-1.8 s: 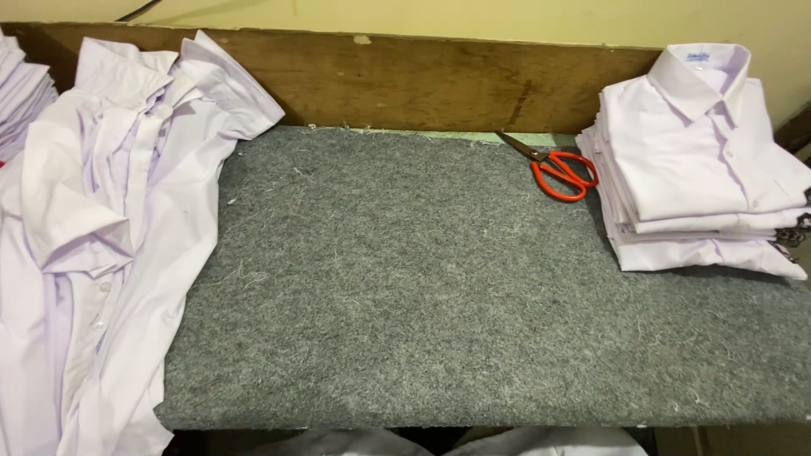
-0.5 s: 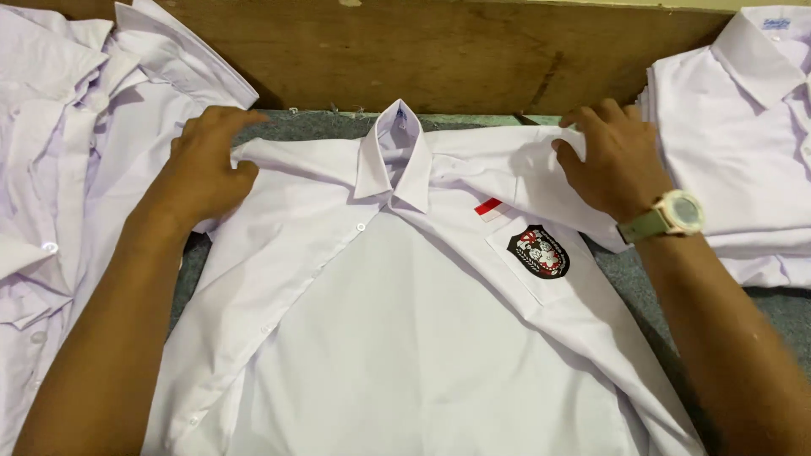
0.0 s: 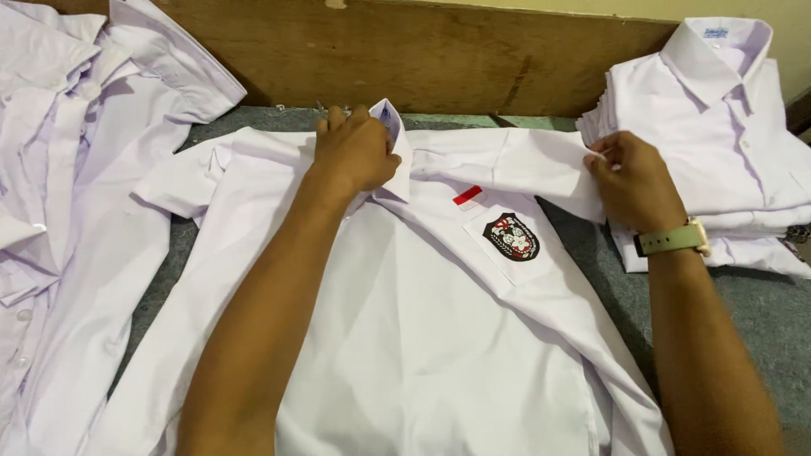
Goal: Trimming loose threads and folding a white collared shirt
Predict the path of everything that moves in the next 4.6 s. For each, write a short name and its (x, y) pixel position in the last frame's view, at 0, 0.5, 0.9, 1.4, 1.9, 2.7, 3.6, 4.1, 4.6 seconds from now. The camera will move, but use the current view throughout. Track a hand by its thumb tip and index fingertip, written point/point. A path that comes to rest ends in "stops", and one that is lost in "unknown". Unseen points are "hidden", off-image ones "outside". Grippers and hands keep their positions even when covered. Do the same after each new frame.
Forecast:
white collared shirt with pocket crest and red flag patch: (399, 304) (385, 286) (386, 285) (393, 280) (386, 272) (384, 291) (388, 284) (386, 287) (376, 298)
left hand: (401, 157)/(388, 161) (376, 109)/(373, 120) (422, 121)/(432, 98) (483, 198)/(487, 195) (604, 267)/(614, 263) (554, 370)/(539, 327) (536, 328)/(512, 285) (439, 347)/(441, 312) outside/(450, 450)
right hand: (591, 158)/(595, 153) (622, 95)/(638, 74) (583, 303)/(581, 294) (522, 227)/(520, 217) (533, 218)/(531, 210) (524, 227)/(518, 221) (510, 253)/(505, 254) (517, 246)/(512, 248) (519, 224)/(513, 214)

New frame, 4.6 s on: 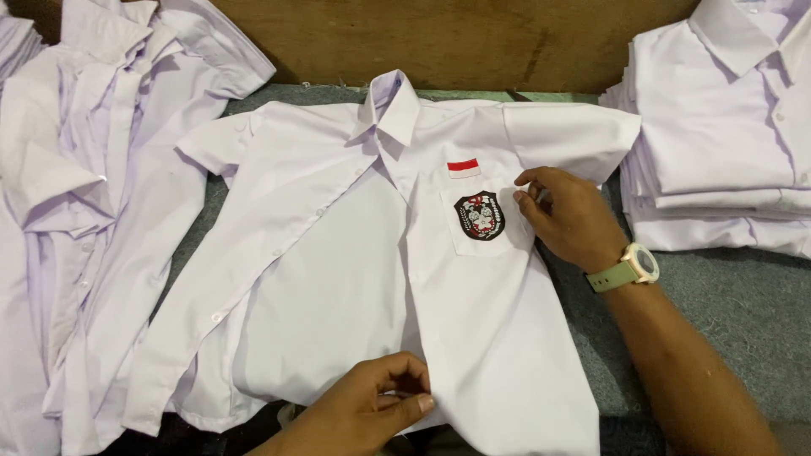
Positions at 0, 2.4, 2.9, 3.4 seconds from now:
white collared shirt with pocket crest and red flag patch: (380, 260) (408, 268) hidden hidden
left hand: (431, 400)/(431, 395) (272, 400)/(298, 375) (410, 363)/(422, 313) (457, 434)/(496, 401)

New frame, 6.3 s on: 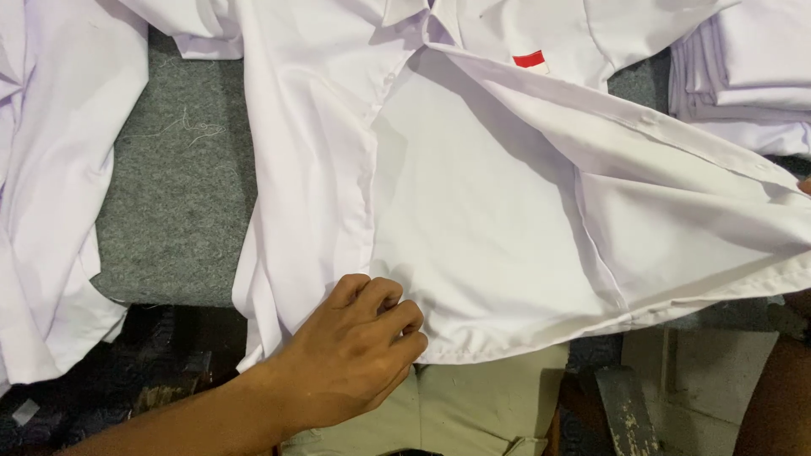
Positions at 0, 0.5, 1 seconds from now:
left hand: (414, 353)/(404, 344) (388, 336)/(390, 334) (327, 240)/(265, 167)

